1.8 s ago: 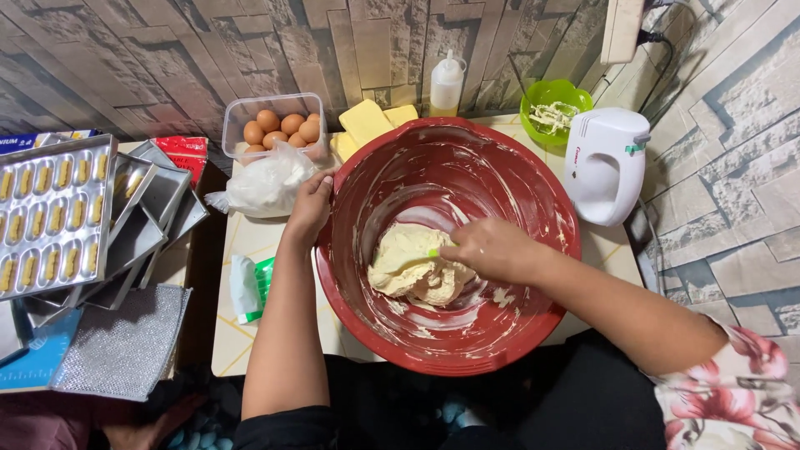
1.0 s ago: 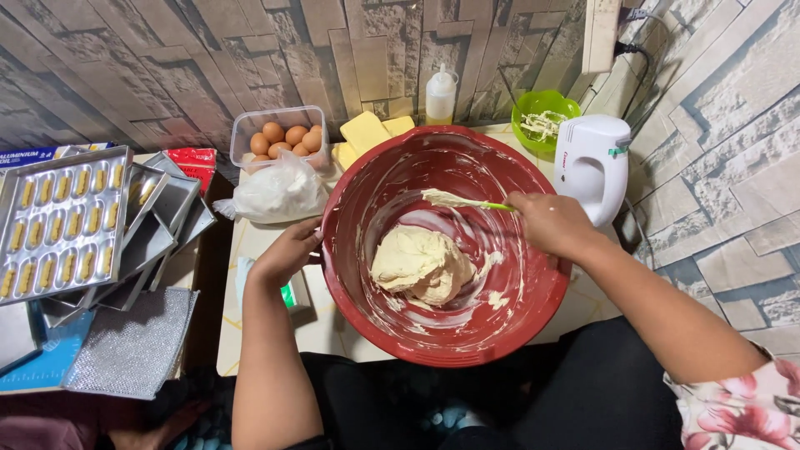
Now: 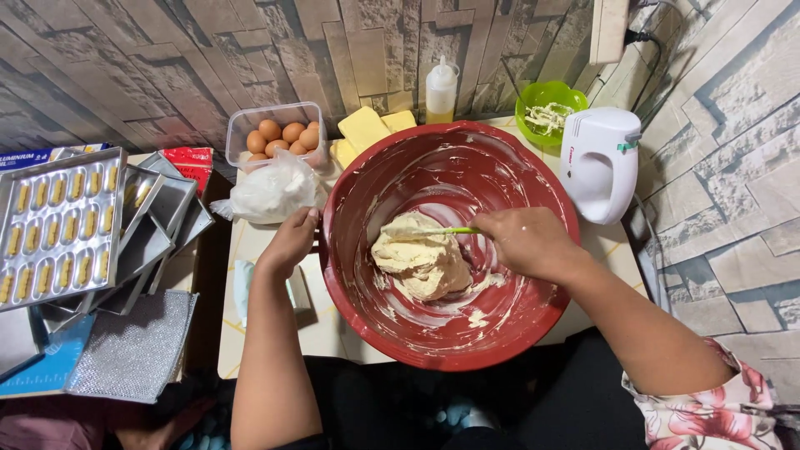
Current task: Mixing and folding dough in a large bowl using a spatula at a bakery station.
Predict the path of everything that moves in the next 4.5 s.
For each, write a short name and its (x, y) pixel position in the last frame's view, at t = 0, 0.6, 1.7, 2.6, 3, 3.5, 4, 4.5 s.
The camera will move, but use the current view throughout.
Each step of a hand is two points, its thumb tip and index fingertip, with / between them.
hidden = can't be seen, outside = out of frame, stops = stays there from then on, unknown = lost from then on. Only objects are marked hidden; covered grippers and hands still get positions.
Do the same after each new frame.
green-handled spatula: (444, 231) (452, 269) (476, 208) (472, 302) (497, 229) (442, 200) (421, 236) (494, 254)
left hand: (313, 207)/(325, 211) (317, 199)/(328, 200) (333, 192)/(346, 187) (333, 190)/(344, 188) (336, 229)/(337, 225) (321, 200)/(334, 193) (321, 193)/(334, 189) (321, 191)/(336, 190)
right hand: (498, 235)/(481, 233) (482, 267)/(479, 269) (500, 209)/(501, 206) (520, 309)/(513, 305) (545, 243)/(551, 235) (480, 204)/(462, 196) (436, 233)/(435, 234) (564, 255)/(541, 243)

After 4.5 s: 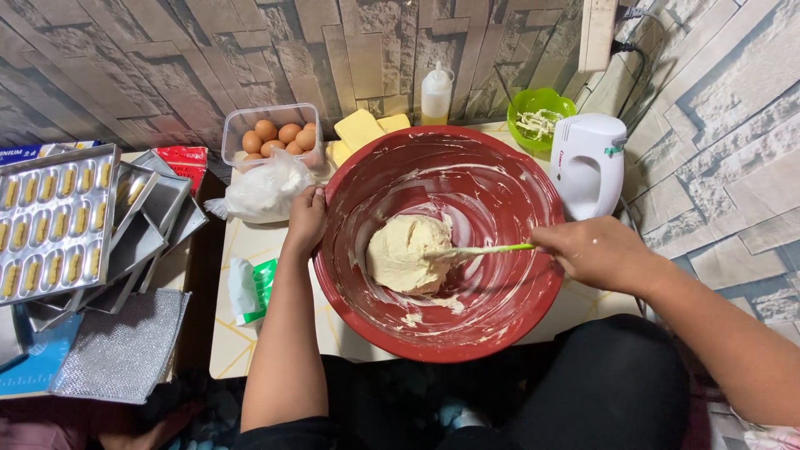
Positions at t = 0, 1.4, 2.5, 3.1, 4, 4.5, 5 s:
green-handled spatula: (488, 250) (461, 195) (475, 263) (436, 210) (422, 209) (462, 265) (497, 218)
right hand: (554, 251)/(533, 239) (488, 196)/(484, 193) (519, 264)/(507, 255) (463, 209)/(465, 211) (451, 205)/(442, 206) (515, 265)/(501, 264) (535, 236)/(538, 235)

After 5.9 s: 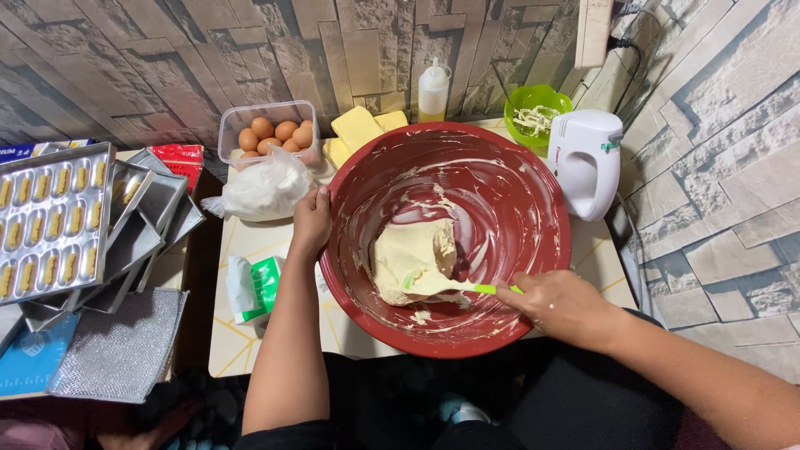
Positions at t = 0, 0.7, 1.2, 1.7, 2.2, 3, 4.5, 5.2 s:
green-handled spatula: (468, 286) (495, 268) (489, 208) (418, 226) (497, 208) (429, 226) (426, 223) (426, 209)
left hand: (323, 188)/(335, 188) (323, 186)/(333, 183) (325, 194)/(337, 179) (326, 194)/(339, 178) (326, 194)/(337, 177) (325, 197)/(337, 181) (325, 198)/(334, 182) (328, 214)/(333, 198)
right hand: (522, 302)/(504, 291) (544, 275)/(552, 275) (515, 232)/(513, 228) (458, 236)/(446, 235) (532, 246)/(525, 234) (479, 248)/(463, 239) (469, 257)/(455, 236) (474, 233)/(456, 226)

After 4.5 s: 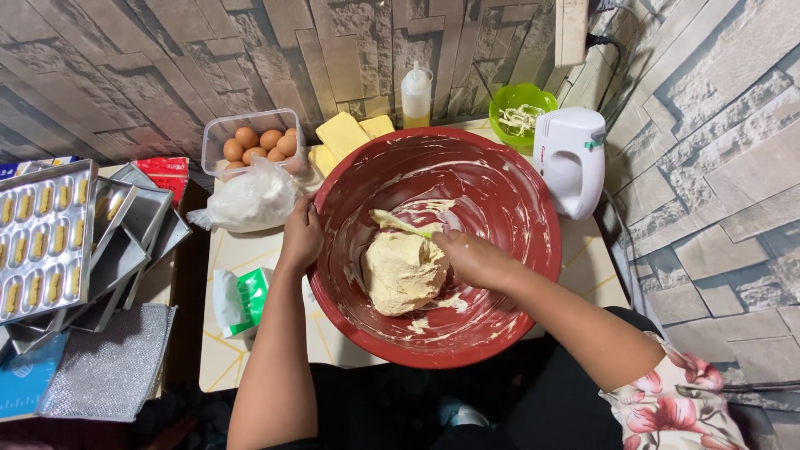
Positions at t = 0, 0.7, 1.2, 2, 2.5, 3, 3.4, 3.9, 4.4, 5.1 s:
large red mixing bowl: (435, 247) (434, 244) (432, 236) (424, 226) (429, 231) (428, 238) (429, 239) (430, 230) (423, 248) (411, 254)
green-handled spatula: (412, 229) (413, 214) (428, 209) (403, 193) (417, 189) (406, 205) (441, 186) (421, 207) (435, 211) (444, 205)
lump of pale dough: (404, 270) (403, 264) (401, 255) (392, 242) (396, 241) (395, 242) (397, 240) (399, 228) (396, 241) (387, 237)
left hand: (311, 208)/(319, 191) (312, 224)/(318, 207) (301, 246)/(306, 227) (294, 217)/(298, 204) (307, 221)/(305, 213) (302, 195)/(306, 193) (314, 257)/(305, 223) (315, 205)/(314, 180) (296, 234)/(300, 217) (284, 216)/(292, 207)
right hand: (456, 262)/(443, 241) (462, 238)/(443, 230) (479, 228)/(456, 218) (464, 217)/(432, 205) (463, 211)/(446, 200) (466, 217)/(445, 209) (484, 213)/(473, 201) (462, 228)/(442, 219) (490, 218)/(476, 214) (495, 211)/(485, 210)

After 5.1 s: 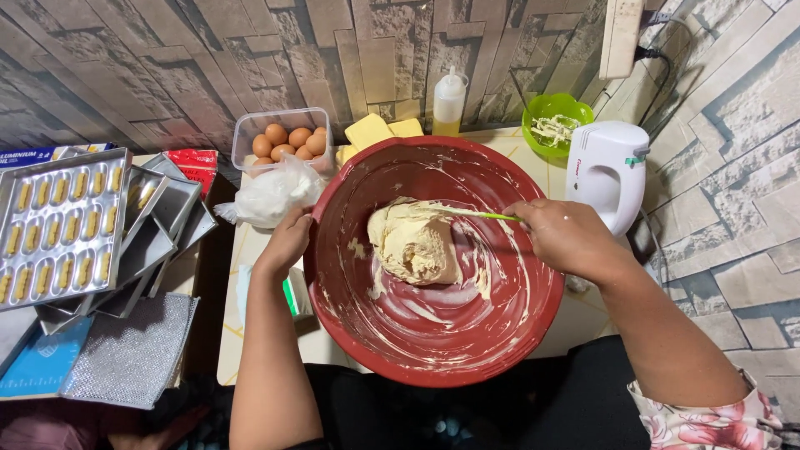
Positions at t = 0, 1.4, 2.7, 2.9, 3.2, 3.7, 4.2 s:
large red mixing bowl: (435, 260) (456, 261) (444, 262) (438, 261) (440, 261) (439, 261) (429, 257)
green-handled spatula: (475, 214) (502, 216) (472, 203) (456, 194) (434, 224) (485, 207) (494, 216)
lump of pale dough: (414, 243) (436, 241) (429, 244) (429, 244) (427, 246) (432, 245) (434, 243)
left hand: (311, 214)/(318, 205) (337, 227)/(342, 203) (321, 234)/(325, 215) (313, 219)/(324, 200) (319, 206)/(333, 187) (319, 260)/(315, 237) (309, 219)/(303, 209)
right hand: (528, 223)/(517, 221) (534, 244)/(529, 235) (508, 222)/(504, 216) (494, 215)/(484, 206) (474, 242)/(466, 243) (529, 230)/(526, 224) (536, 243)/(531, 237)

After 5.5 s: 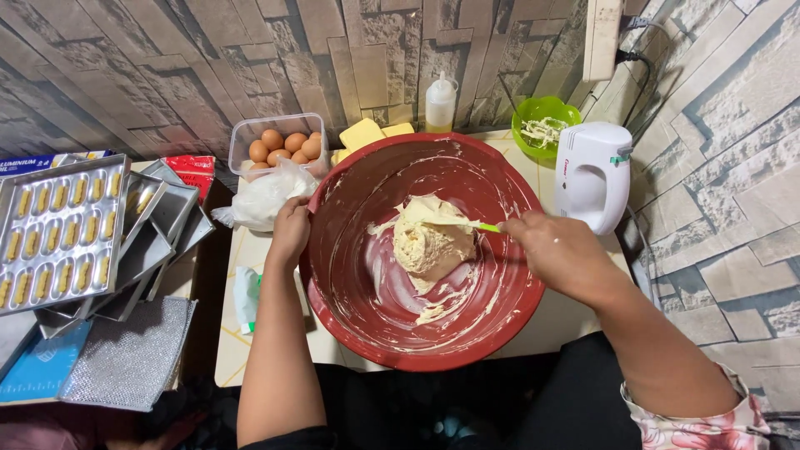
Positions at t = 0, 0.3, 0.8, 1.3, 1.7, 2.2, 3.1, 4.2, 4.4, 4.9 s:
large red mixing bowl: (422, 251) (422, 252) (409, 244) (421, 237) (430, 237) (433, 239) (420, 235) stops
green-handled spatula: (472, 224) (470, 208) (482, 202) (444, 192) (423, 214) (446, 197) (454, 285) (459, 286) (443, 293) (401, 234)
left hand: (303, 209)/(313, 198) (305, 249)/(302, 233) (292, 225)/(292, 220) (296, 212)/(302, 188) (305, 208)/(314, 176) (305, 208)/(314, 180) (290, 207)/(301, 187) stops
right hand: (523, 237)/(513, 237) (510, 226)/(507, 222) (519, 226)/(514, 226) (481, 223)/(472, 213) (465, 228)/(453, 224) (486, 219)/(474, 213) (497, 273)/(487, 281) (505, 278)/(497, 283) (470, 295)/(470, 299) (432, 274)/(426, 247)

